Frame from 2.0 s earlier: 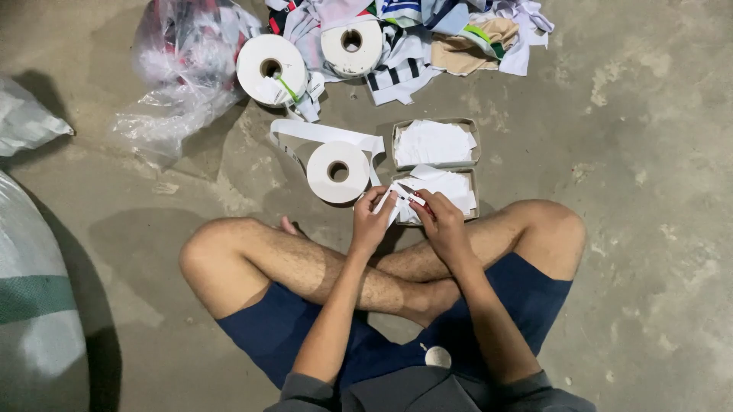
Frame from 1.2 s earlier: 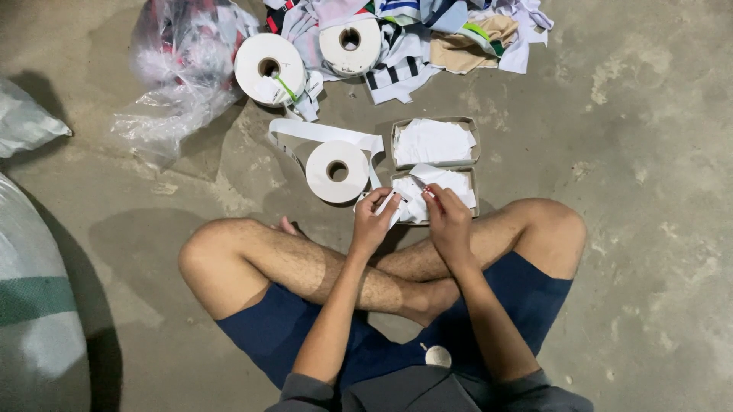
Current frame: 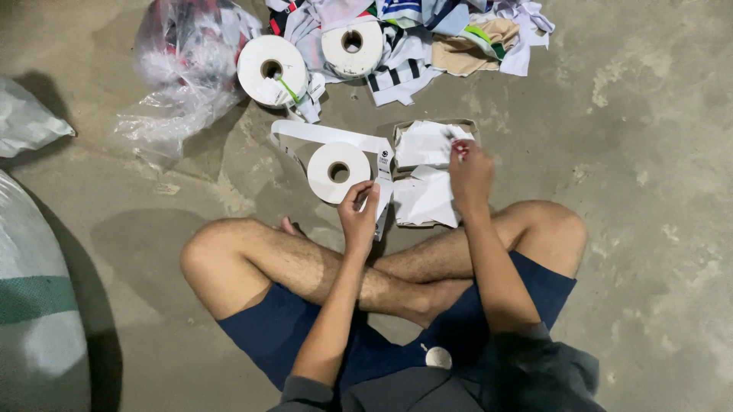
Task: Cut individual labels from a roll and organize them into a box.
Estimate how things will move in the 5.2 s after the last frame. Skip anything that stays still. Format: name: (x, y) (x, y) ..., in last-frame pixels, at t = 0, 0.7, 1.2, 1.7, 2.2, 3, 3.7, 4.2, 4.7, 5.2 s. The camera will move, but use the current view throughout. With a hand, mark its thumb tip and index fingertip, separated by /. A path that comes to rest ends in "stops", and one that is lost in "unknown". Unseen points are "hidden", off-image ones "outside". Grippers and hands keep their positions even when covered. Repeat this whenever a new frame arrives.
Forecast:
red-handled thread snips: (458, 148) (459, 182) (448, 191) (441, 204) (441, 204) (451, 195) stops
white printed label strip from roll: (383, 189) (398, 196) stops
left hand: (376, 186)/(374, 183) (425, 219)/(425, 213) (403, 197)/(399, 183) (401, 196)/(399, 185) (402, 196)/(402, 191) stops
right hand: (456, 149)/(458, 145) (426, 189)/(453, 199) (416, 203)/(445, 211) (411, 203)/(437, 213) (411, 201)/(437, 217) (415, 201)/(444, 214) stops

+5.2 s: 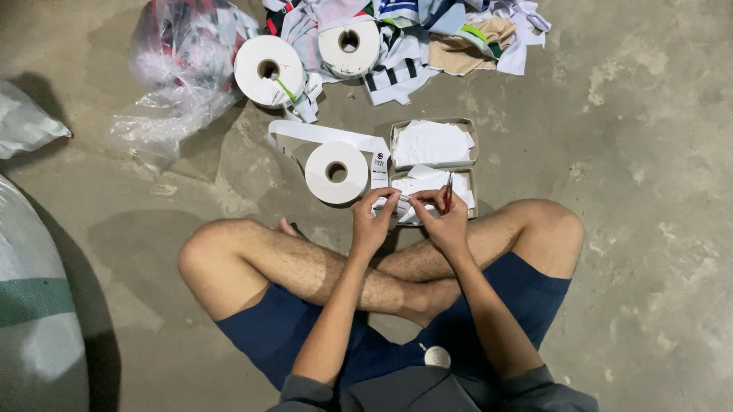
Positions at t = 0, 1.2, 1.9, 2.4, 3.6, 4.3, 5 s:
red-handled thread snips: (449, 193) (454, 189) (421, 190) (420, 193) (419, 192) (416, 193) (444, 188)
white printed label strip from roll: (399, 198) (401, 199) (382, 188) (383, 191) (390, 195) (392, 199) (387, 201)
left hand: (396, 192)/(399, 190) (406, 198)/(404, 194) (377, 187)/(379, 185) (376, 187)/(377, 185) (393, 193)/(392, 189) (399, 196)/(397, 192) (398, 196)/(395, 196)
right hand: (410, 199)/(439, 211) (410, 195)/(435, 210) (424, 200)/(425, 189) (421, 201)/(421, 187) (418, 200)/(422, 188) (414, 202)/(418, 190) (442, 182)/(440, 183)

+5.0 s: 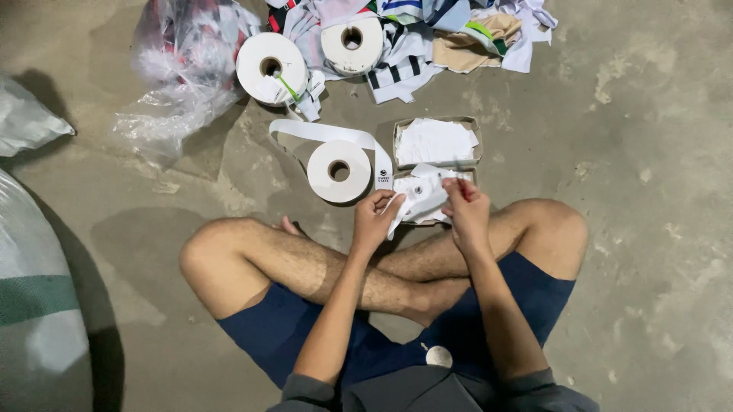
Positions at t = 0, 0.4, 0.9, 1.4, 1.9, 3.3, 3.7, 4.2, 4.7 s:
red-handled thread snips: (448, 187) (490, 143) (447, 169) (470, 177) (445, 188) stops
white printed label strip from roll: (391, 199) (384, 195) (405, 200) (415, 195) (403, 192) stops
cut white label: (423, 191) (460, 140) hidden hidden hidden hidden hidden hidden hidden
left hand: (402, 195)/(399, 195) (381, 191)/(381, 179) (405, 208)/(412, 207) (405, 208)/(418, 208) (399, 193)/(391, 177) (403, 196)/(403, 187) stops
right hand: (446, 181)/(444, 181) (484, 141)/(483, 143) (445, 166)/(437, 195) (431, 182)/(457, 195) (413, 202)/(442, 207) stops

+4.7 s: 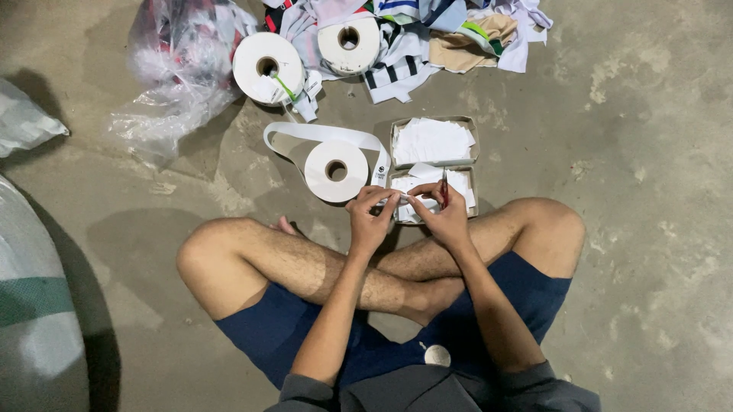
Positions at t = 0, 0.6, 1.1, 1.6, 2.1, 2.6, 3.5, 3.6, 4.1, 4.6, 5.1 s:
red-handled thread snips: (444, 189) (451, 184) (445, 187) (406, 191) stops
white printed label strip from roll: (400, 196) (399, 198) (386, 187) (378, 189) (378, 188) (377, 189) (380, 189) stops
left hand: (397, 194)/(400, 192) (397, 194)/(399, 193) (384, 190)/(386, 186) (370, 187)/(373, 183) (371, 186)/(374, 183) (370, 185)/(373, 182) (383, 186)/(385, 183) (383, 186)/(384, 181) (385, 187)/(386, 184) (390, 189)/(389, 183) (391, 189)/(389, 188)
right hand: (410, 198)/(441, 206) (412, 196)/(443, 205) (430, 183)/(438, 202) (407, 201)/(410, 187) (408, 202)/(411, 188) (405, 202)/(409, 187) (408, 199)/(412, 185) stops

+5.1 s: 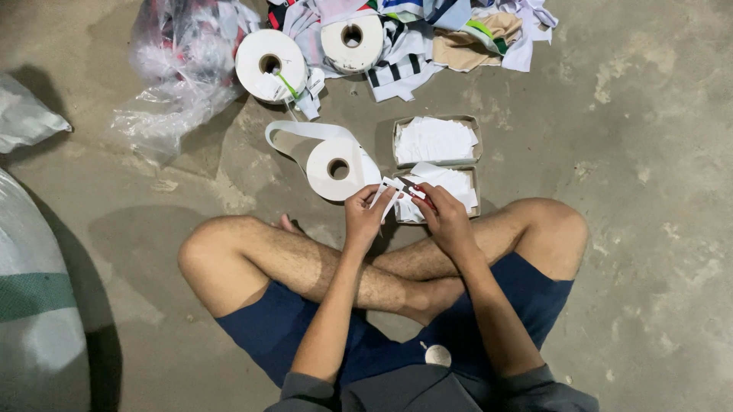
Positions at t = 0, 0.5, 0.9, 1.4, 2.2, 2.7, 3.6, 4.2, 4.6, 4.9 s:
red-handled thread snips: (415, 189) (417, 191) (416, 191) (414, 191) (488, 167) (421, 186) (470, 171) (456, 178) stops
white printed label strip from roll: (387, 192) (387, 193) (391, 196) (391, 198) (386, 197) (367, 183) (411, 197) (401, 193) stops
left hand: (394, 188)/(392, 187) (395, 188)/(392, 186) (400, 193)/(397, 191) (404, 195)/(401, 193) (398, 192)/(393, 195) (367, 181)/(370, 180) (409, 222)/(427, 215) (406, 194)/(404, 191) stops
right hand: (414, 200)/(417, 185) (415, 200)/(418, 187) (412, 202)/(415, 188) (411, 203)/(415, 189) (472, 164)/(471, 179) (425, 194)/(428, 193) (431, 179)/(458, 189) (417, 193)/(446, 195) stops

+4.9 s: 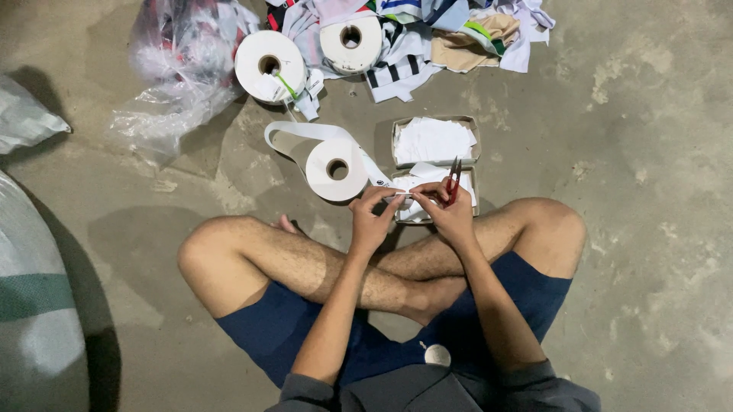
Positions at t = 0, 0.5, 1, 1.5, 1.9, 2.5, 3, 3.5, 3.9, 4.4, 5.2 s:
red-handled thread snips: (454, 182) (452, 182) (449, 182) (463, 175) (470, 176) (451, 180) (456, 179) (415, 192) stops
white printed label strip from roll: (400, 195) (400, 195) (400, 196) (405, 196) (407, 192) (401, 197) (396, 195) (381, 193) (384, 193) (388, 195) (391, 200)
left hand: (402, 196)/(403, 194) (399, 195)/(401, 192) (401, 197)/(404, 195) (408, 201)/(402, 194) (404, 197)/(405, 193) (402, 196)/(403, 190) (397, 193)/(401, 194) (375, 185)/(381, 186) (379, 186)/(386, 186) (384, 187)/(390, 187) (392, 189)/(397, 191)
right hand: (412, 194)/(443, 200) (413, 194)/(443, 200) (409, 197)/(439, 202) (418, 188)/(450, 195) (427, 182)/(456, 191) (411, 193)/(441, 200) (418, 189)/(444, 197) (411, 201)/(413, 184) (409, 201)/(410, 183) (411, 199)/(417, 183) (412, 199)/(417, 183)

